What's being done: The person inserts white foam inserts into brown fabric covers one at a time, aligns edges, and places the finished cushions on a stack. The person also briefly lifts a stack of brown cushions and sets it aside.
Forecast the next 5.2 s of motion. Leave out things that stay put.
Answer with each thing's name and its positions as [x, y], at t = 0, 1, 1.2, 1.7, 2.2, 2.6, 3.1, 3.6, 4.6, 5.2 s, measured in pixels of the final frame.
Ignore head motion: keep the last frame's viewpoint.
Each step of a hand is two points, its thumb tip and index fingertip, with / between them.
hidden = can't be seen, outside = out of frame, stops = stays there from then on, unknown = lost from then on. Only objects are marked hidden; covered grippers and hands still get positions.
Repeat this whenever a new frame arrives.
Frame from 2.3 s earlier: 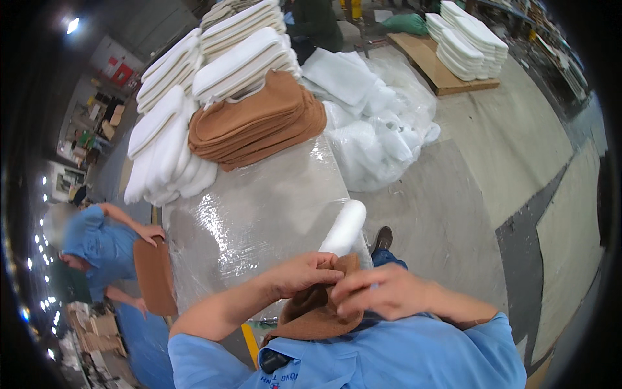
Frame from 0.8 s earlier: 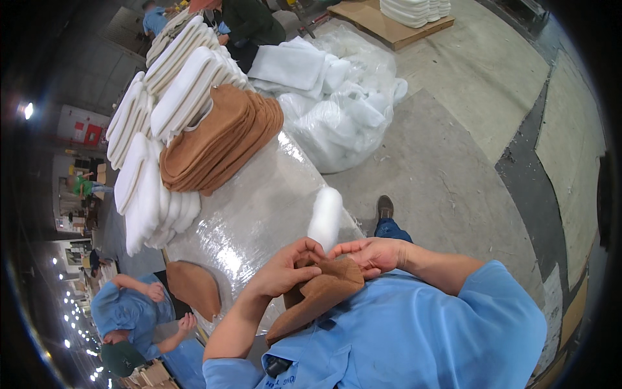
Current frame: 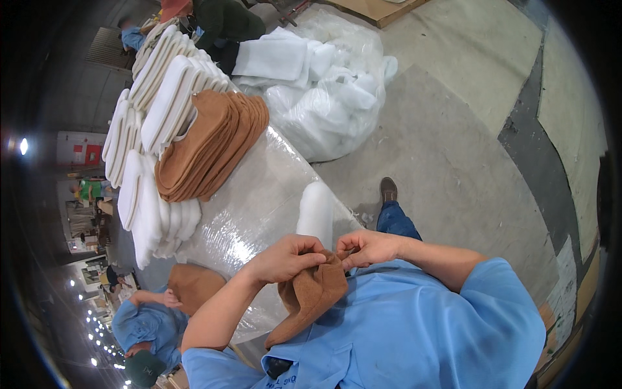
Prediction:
brown fabric cover: [313, 295] [317, 291] [319, 292] [308, 286] [306, 286] [302, 283] [298, 249] [310, 223] [319, 246] [323, 244]
white foam insert: [315, 215] [315, 215] [315, 215] [315, 215] [315, 215] [316, 208] [319, 190] [327, 195] [343, 205] [345, 203]
left hand: [325, 259]/[322, 263] [329, 246]/[319, 254] [328, 247]/[320, 255] [324, 248]/[316, 259] [325, 247]/[312, 249] [319, 238]/[317, 223] [319, 203]/[322, 191] [320, 182]/[327, 187] [328, 210]/[330, 212] [339, 200]/[338, 207]
right hand: [343, 268]/[342, 263] [336, 253]/[320, 260] [339, 254]/[321, 260] [329, 250]/[328, 251] [325, 251]/[325, 251] [330, 232]/[329, 224] [322, 199]/[319, 198] [325, 183]/[321, 185] [350, 213]/[354, 214] [353, 193]/[347, 204]

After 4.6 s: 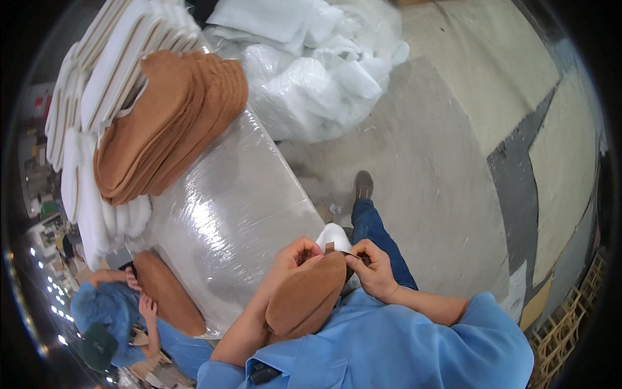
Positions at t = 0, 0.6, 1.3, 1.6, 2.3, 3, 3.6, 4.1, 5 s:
brown fabric cover: [307, 297] [310, 292] [333, 292] [331, 292] [338, 283] [300, 318] [241, 274] [277, 280] [303, 267]
white foam insert: [333, 237] [335, 230] [316, 260] [309, 270] [340, 220] [280, 334] [177, 264] [307, 221] [306, 189]
left hand: [321, 256]/[322, 254] [335, 241]/[330, 245] [349, 223]/[347, 227] [325, 244]/[326, 253] [302, 264]/[302, 263] [309, 324]/[303, 312] [198, 269]/[200, 255] [274, 249]/[268, 239] [284, 229]/[296, 225]
right hand: [346, 259]/[349, 259] [349, 228]/[340, 240] [359, 206]/[349, 218] [359, 203]/[342, 217] [349, 208]/[339, 219] [328, 330]/[281, 318] [258, 295]/[235, 260] [272, 320]/[280, 291] [326, 191]/[321, 202]

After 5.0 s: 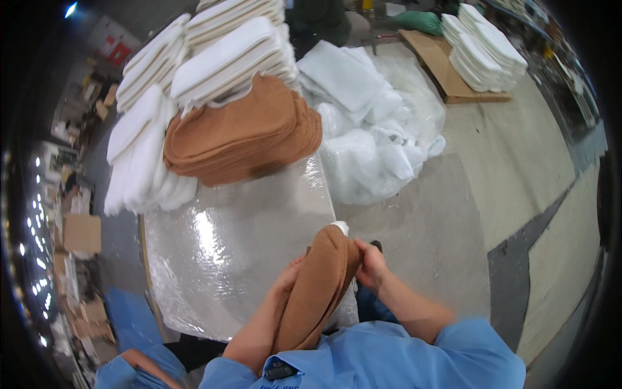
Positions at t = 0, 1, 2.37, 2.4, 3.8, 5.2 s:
brown fabric cover: [317, 289] [356, 281] [347, 297] [345, 301] [331, 291] [336, 305]
white foam insert: [340, 229] [350, 231] [352, 242] [349, 246] [329, 241] [309, 273]
left hand: [314, 253]/[323, 254] [331, 243]/[338, 248] [339, 247]/[339, 251] [335, 253]/[336, 256] [323, 247]/[326, 254] [351, 281]/[345, 274]
right hand: [355, 234]/[349, 241] [367, 239]/[348, 256] [354, 267]/[343, 271] [353, 269]/[342, 273] [348, 254]/[343, 257] [360, 259]/[353, 263]

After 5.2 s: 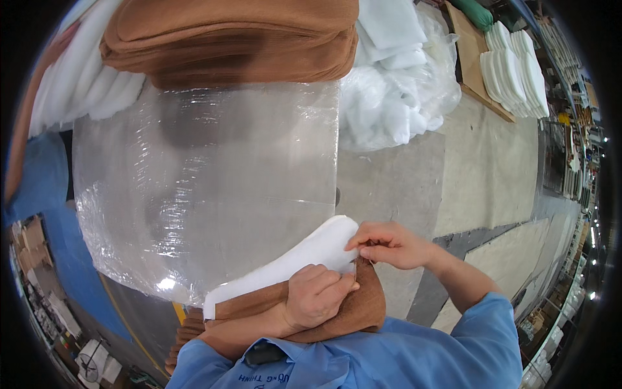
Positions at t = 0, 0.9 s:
brown fabric cover: [330, 311] [316, 343]
white foam insert: [296, 258] [326, 283]
left hand: [354, 285]/[352, 278] [331, 306]/[329, 305]
right hand: [366, 256]/[358, 258] [346, 300]/[343, 298]

